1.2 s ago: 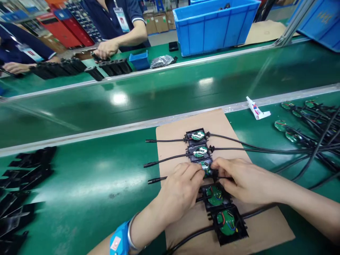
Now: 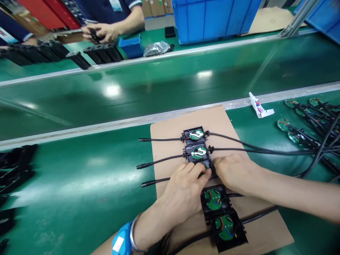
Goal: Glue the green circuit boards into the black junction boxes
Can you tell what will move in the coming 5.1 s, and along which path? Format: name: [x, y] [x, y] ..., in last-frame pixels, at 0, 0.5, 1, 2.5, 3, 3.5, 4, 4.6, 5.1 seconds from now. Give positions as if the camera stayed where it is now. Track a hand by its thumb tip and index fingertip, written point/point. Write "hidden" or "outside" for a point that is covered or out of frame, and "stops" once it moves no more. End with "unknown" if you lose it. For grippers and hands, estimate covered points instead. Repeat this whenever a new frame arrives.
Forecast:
black junction box with green circuit board and cables: [205, 169] [204, 173] [198, 169] [201, 179] stops
left hand: [197, 184]/[210, 172] [192, 182]/[202, 174] [183, 174]/[188, 178] [182, 152]/[186, 155] [183, 157]/[188, 156] [183, 157]/[186, 160] [190, 159]/[193, 155] [195, 160]/[197, 164] [192, 163]/[204, 156]
right hand: [222, 169]/[223, 173] [217, 172]/[212, 174] [186, 194]/[195, 194] [211, 158]/[210, 162] [203, 159]/[197, 153] [203, 159]/[198, 154] [208, 163]/[199, 156] [216, 152]/[215, 155] [217, 151]/[215, 153]

